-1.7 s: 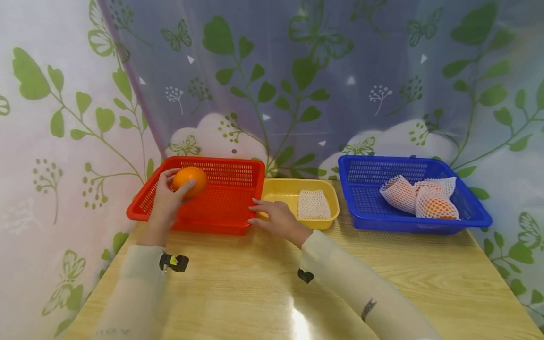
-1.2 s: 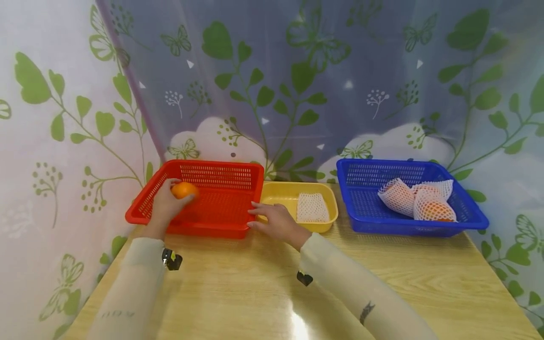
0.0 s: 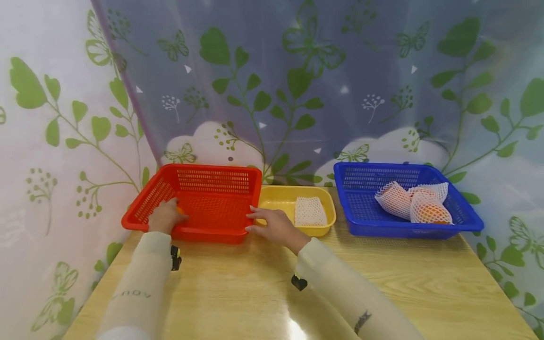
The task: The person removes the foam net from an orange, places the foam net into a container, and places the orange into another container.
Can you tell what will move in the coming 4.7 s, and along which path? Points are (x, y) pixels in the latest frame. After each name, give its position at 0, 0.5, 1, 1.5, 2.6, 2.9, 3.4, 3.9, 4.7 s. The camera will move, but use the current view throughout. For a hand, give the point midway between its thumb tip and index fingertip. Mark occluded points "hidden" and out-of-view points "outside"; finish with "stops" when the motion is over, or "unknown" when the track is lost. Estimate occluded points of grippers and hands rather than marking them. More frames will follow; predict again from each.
left hand: (187, 208) (189, 207) (189, 202) (188, 193) (282, 170) (309, 174) (336, 190) (349, 204) (352, 209)
right hand: (248, 219) (248, 219) (249, 219) (249, 219) (325, 194) (345, 189) (383, 181) (397, 188) unknown

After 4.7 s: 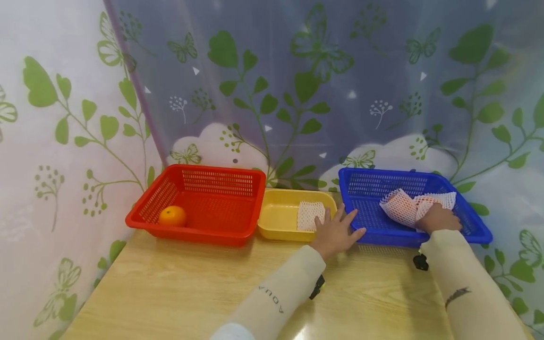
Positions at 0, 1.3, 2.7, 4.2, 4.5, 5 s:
orange: hidden (412, 198) (311, 264) (302, 284) stops
white foam net: hidden (420, 198) (309, 267) (303, 293) stops
left hand: (356, 216) (355, 215) (311, 244) (303, 268) (303, 266) (302, 264)

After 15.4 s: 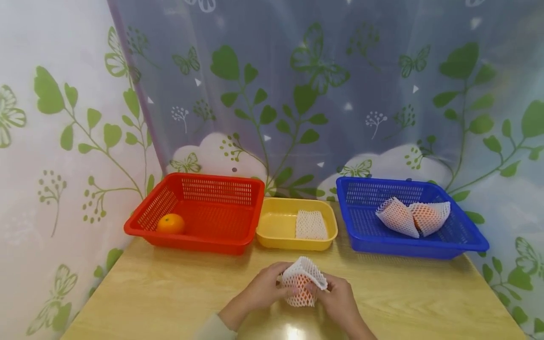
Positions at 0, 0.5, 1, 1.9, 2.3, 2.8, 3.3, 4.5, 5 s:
white foam net: (302, 280) (304, 280) (302, 278) (299, 279) (301, 276) (300, 272) stops

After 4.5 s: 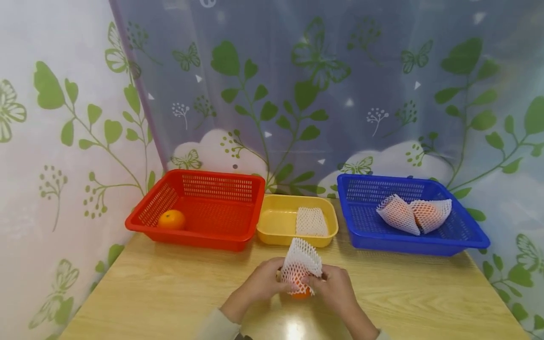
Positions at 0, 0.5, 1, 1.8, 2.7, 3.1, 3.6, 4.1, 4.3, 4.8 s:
white foam net: (301, 265) (300, 264) (298, 261) (304, 258) (304, 247) (309, 224) (304, 211) (306, 216) stops
right hand: (302, 270) (300, 265) (299, 266) (305, 261) (317, 239) (320, 221) (315, 206) (315, 207) (314, 211) (311, 213)

